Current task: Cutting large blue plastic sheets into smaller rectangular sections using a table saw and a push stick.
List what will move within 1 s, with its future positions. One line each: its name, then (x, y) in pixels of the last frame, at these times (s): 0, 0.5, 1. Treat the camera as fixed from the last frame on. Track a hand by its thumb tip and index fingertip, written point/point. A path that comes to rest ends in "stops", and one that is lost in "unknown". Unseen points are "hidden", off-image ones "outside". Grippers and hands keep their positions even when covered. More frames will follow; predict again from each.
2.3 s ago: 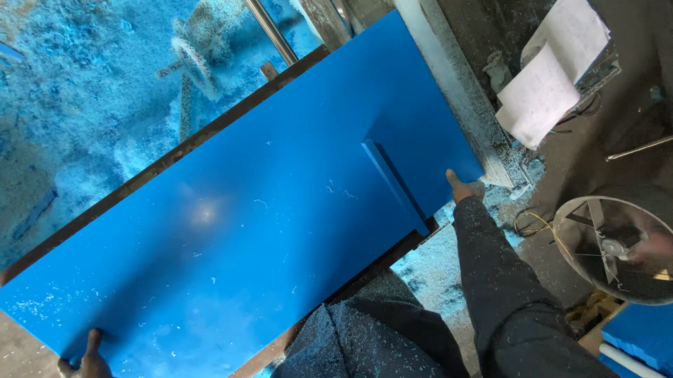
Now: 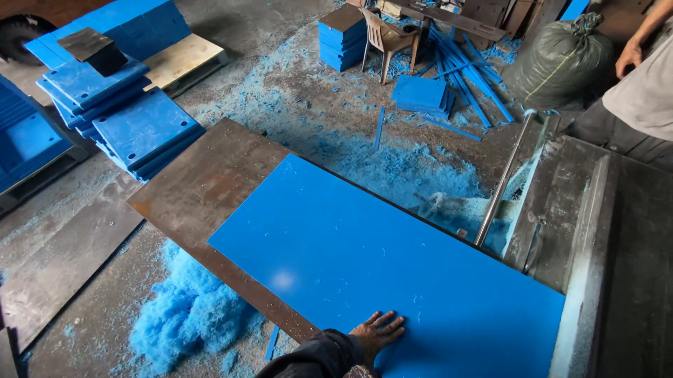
large blue plastic sheet: (387, 281) (391, 280) (361, 283)
left hand: (385, 377)/(406, 332) (384, 376)/(413, 337) outside/(396, 347)

